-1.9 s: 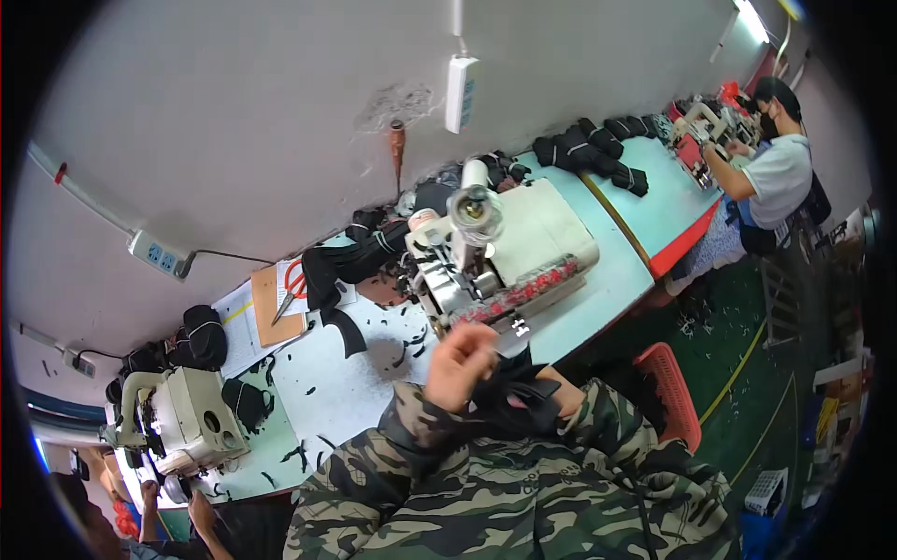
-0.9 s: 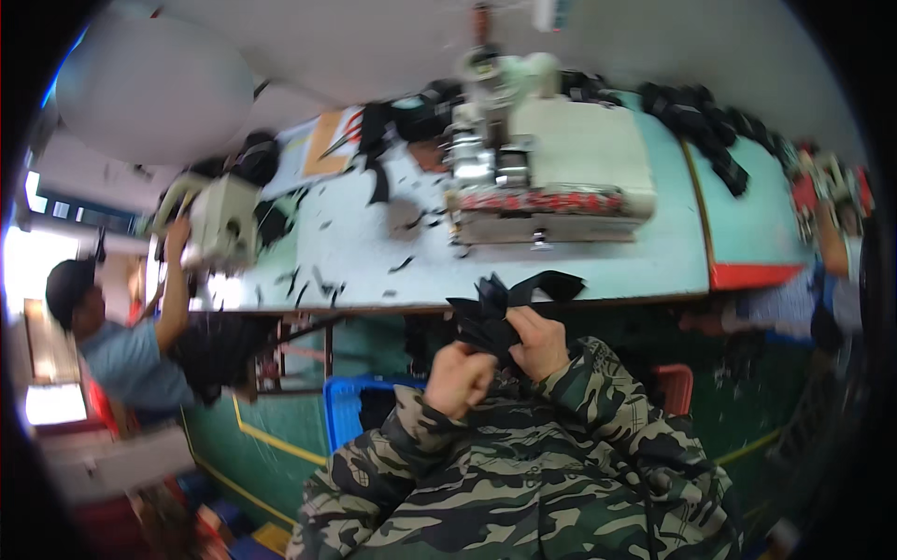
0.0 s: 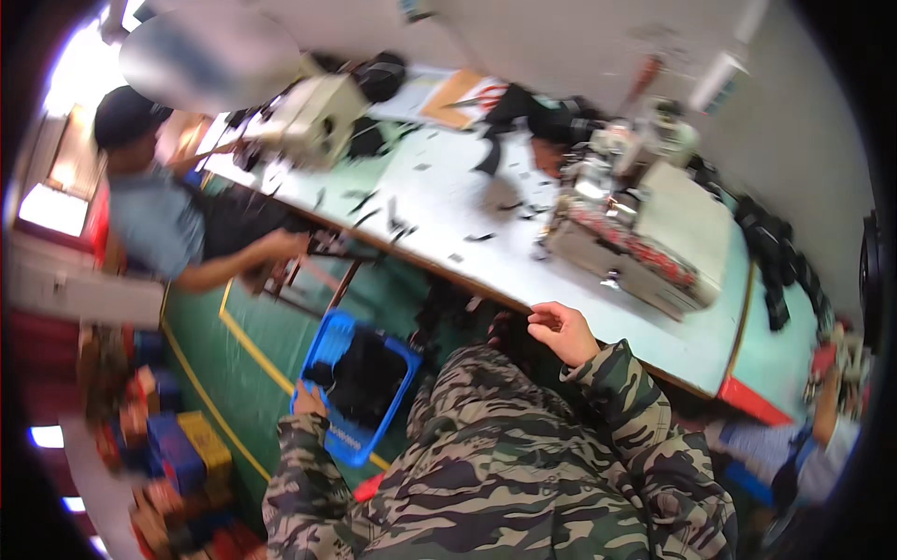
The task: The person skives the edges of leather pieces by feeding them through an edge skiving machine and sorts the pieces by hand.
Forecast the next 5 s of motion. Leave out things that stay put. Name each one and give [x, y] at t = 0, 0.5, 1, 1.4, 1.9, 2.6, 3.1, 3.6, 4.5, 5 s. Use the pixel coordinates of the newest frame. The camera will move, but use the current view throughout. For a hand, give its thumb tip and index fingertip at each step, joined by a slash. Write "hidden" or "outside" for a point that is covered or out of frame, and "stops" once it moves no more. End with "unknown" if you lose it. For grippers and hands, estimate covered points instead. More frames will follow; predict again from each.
bundle of curved black leather pieces: [535, 118] [535, 118] [535, 118] [579, 137] outside [500, 237] [500, 237] [487, 254] [596, 333] [607, 319]
white bundle tie: [583, 116] [583, 116] [583, 116] [574, 66] outside [523, 218] [523, 218] [556, 256] [607, 323] [584, 313]
metal machine adjustment knob: [611, 281] [611, 281] [612, 296] [610, 306] [611, 311] [612, 301] [611, 300] [614, 281] stops
left hand: [316, 388]/[298, 377] [552, 162]/[552, 169] [563, 187]/[563, 185] [569, 154]/[574, 135] [554, 11]/[562, 4] [506, 179]/[511, 165] [520, 167]/[521, 148] [461, 279]/[494, 241] [565, 333]/[581, 300] [605, 320]/[604, 315]
right hand: [533, 329]/[534, 310] [599, 316]/[608, 315] [599, 306]/[607, 313] [595, 315]/[604, 317] [594, 319]/[601, 319] [594, 310]/[598, 314] [594, 310]/[597, 310] [600, 291]/[611, 297] [618, 321]/[609, 317] [593, 351]/[611, 333]

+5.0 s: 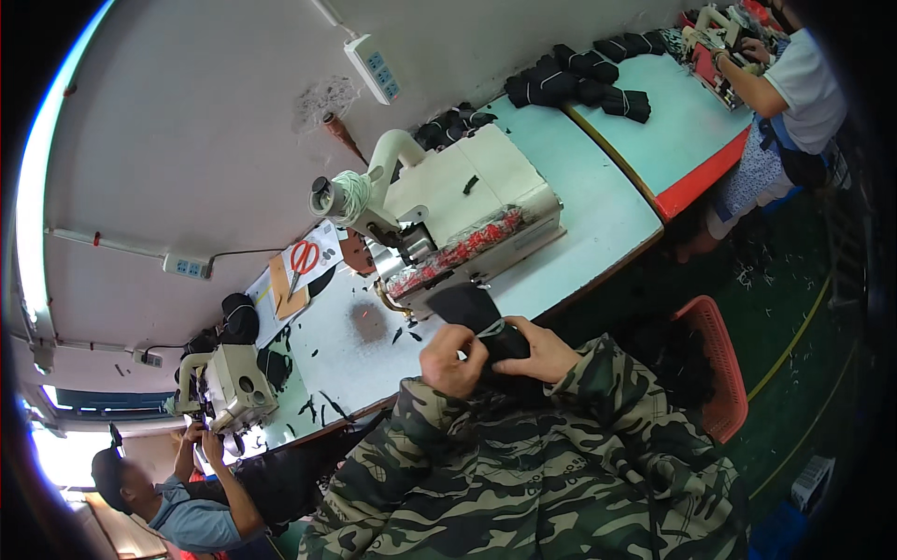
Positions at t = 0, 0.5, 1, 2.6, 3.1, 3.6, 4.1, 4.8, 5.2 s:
bundle of curved black leather pieces: [485, 333] [414, 434] [365, 333] [362, 332] [352, 334] [358, 323] [358, 313] [346, 320] [344, 341]
left hand: [479, 340]/[474, 338] [342, 330]/[341, 335] [331, 350]/[335, 331] [359, 350]/[358, 354] [342, 349]/[345, 352] [366, 358]/[349, 346] [351, 332]/[350, 326] [338, 340]/[337, 328] [339, 351]/[337, 335]
right hand: [500, 362]/[506, 331] [447, 443]/[434, 417] [383, 358]/[376, 331] [360, 342]/[370, 339] [357, 342]/[364, 349] [348, 326]/[347, 314] [344, 328]/[360, 331] [329, 336]/[338, 327] [347, 338]/[348, 342]

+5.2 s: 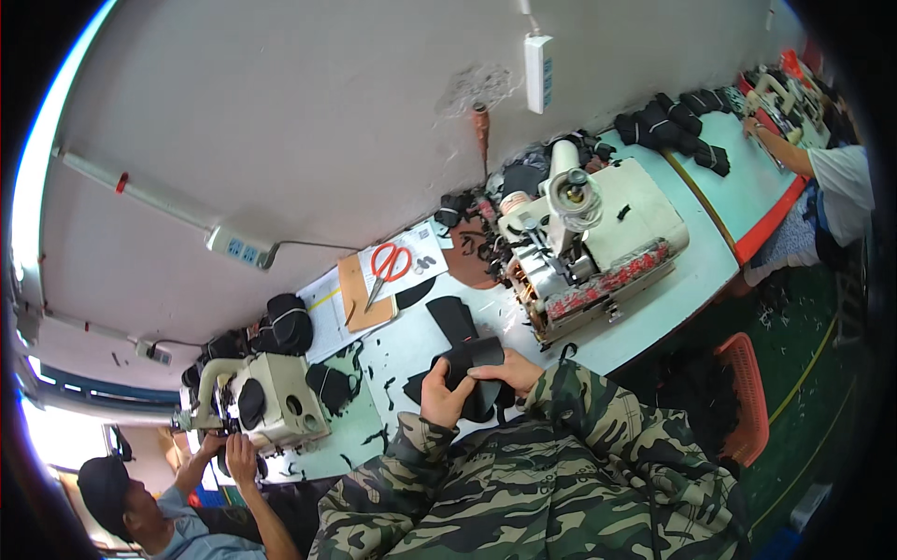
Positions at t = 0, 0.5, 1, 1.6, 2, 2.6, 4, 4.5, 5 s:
bundle of curved black leather pieces: [468, 364] [523, 344] [509, 346] [479, 351] [514, 343] [529, 337] [467, 349] [491, 356] [498, 358]
left hand: [466, 375]/[462, 357] [439, 369]/[411, 363] [453, 370]/[445, 372] [402, 366]/[399, 366] [427, 356]/[411, 349] [395, 351]/[397, 344] [458, 362]/[459, 357] [405, 354]/[390, 315] [337, 342]/[345, 333]
right hand: [475, 361]/[469, 365] [516, 350]/[508, 344] [488, 361]/[489, 356] [476, 360]/[471, 359] [525, 343]/[502, 332] [525, 361]/[512, 351] [458, 361]/[464, 361] [474, 339]/[469, 347] [514, 350]/[506, 349]

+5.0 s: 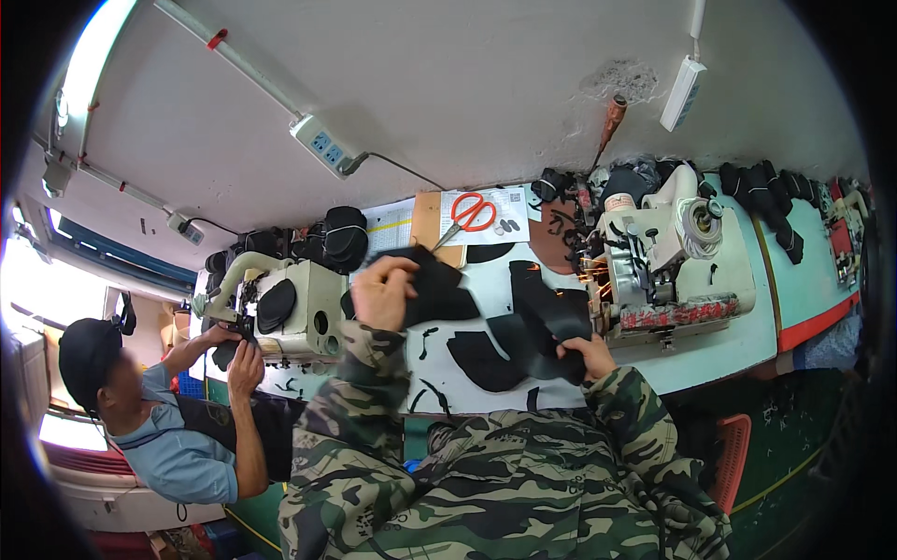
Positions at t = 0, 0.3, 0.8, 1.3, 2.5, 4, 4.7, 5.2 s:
bundle of curved black leather pieces: [549, 344] [583, 338] [570, 334] [557, 335] [526, 332] [527, 334] [580, 328] [548, 321]
left hand: [403, 274]/[415, 267] [532, 355]/[514, 345] [500, 336]/[494, 336] [399, 277]/[389, 252] [504, 353]/[501, 327] [509, 344]/[504, 340] [520, 366]/[505, 353] [506, 346]/[504, 341]
right hand: [567, 342]/[560, 339] [584, 341]/[574, 335] [549, 340]/[548, 339] [568, 347]/[560, 339] [516, 345]/[522, 342] [513, 338]/[514, 339] [583, 323]/[566, 318] [526, 340]/[531, 339]

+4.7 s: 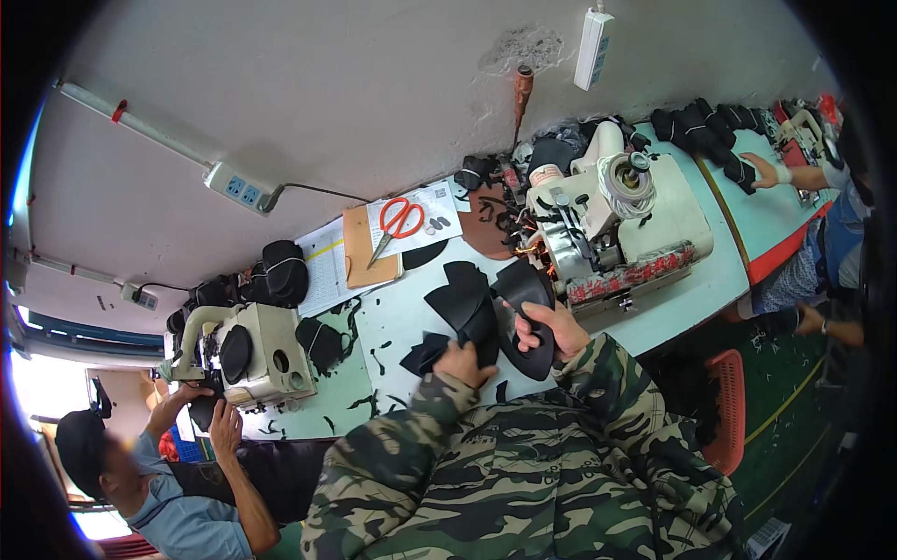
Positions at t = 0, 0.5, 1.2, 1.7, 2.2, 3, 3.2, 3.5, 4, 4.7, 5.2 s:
bundle of curved black leather pieces: [526, 315] [495, 312] [526, 324] [511, 314] [507, 303] [527, 319] [532, 326] [528, 326] [492, 333] [513, 349] [570, 355]
stack of curved black leather pieces: hidden hidden hidden hidden [436, 335] [455, 310] [454, 311] [450, 303] [455, 333] [378, 311] [430, 193]
left hand: [481, 361]/[462, 352] [459, 346]/[456, 341] [444, 351]/[423, 346] [457, 347]/[450, 349] [445, 341]/[439, 339] [500, 346]/[477, 335] [507, 352]/[489, 335] [503, 349]/[491, 331] [484, 351]/[479, 347] [344, 304]/[340, 295] [383, 200]/[369, 183]
right hand: [526, 310]/[509, 307] [477, 336]/[483, 334] [528, 313]/[518, 319] [493, 334]/[498, 333] [484, 336]/[493, 314] [529, 331]/[525, 331] [528, 340]/[526, 339] [524, 342]/[522, 340] [482, 338]/[487, 330] [528, 351]/[516, 343] [575, 398]/[567, 386]

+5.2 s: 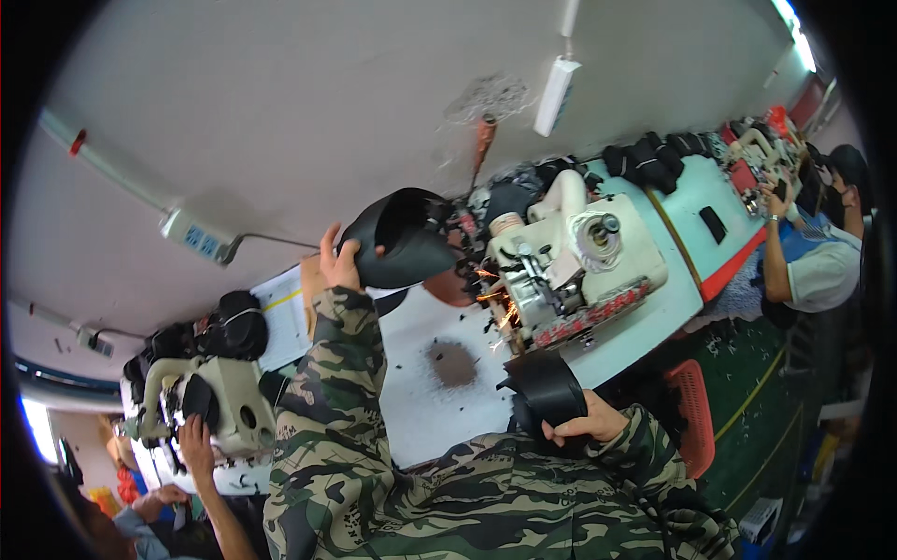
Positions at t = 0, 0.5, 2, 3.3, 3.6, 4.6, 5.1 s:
bundle of curved black leather pieces: [547, 396] [486, 375] [539, 385] [560, 346] stops
stack of curved black leather pieces: [397, 241] [400, 278] stops
left hand: [350, 248]/[335, 229] [448, 355]/[472, 321] [516, 358]/[518, 356] [535, 325]/[525, 329] [538, 315]/[525, 317] [524, 322]/[513, 326] [534, 316]/[520, 319]
right hand: [556, 434]/[547, 424] [523, 427]/[502, 418] [560, 385]/[542, 375] [574, 348]/[563, 343] [578, 345]/[567, 339] stops

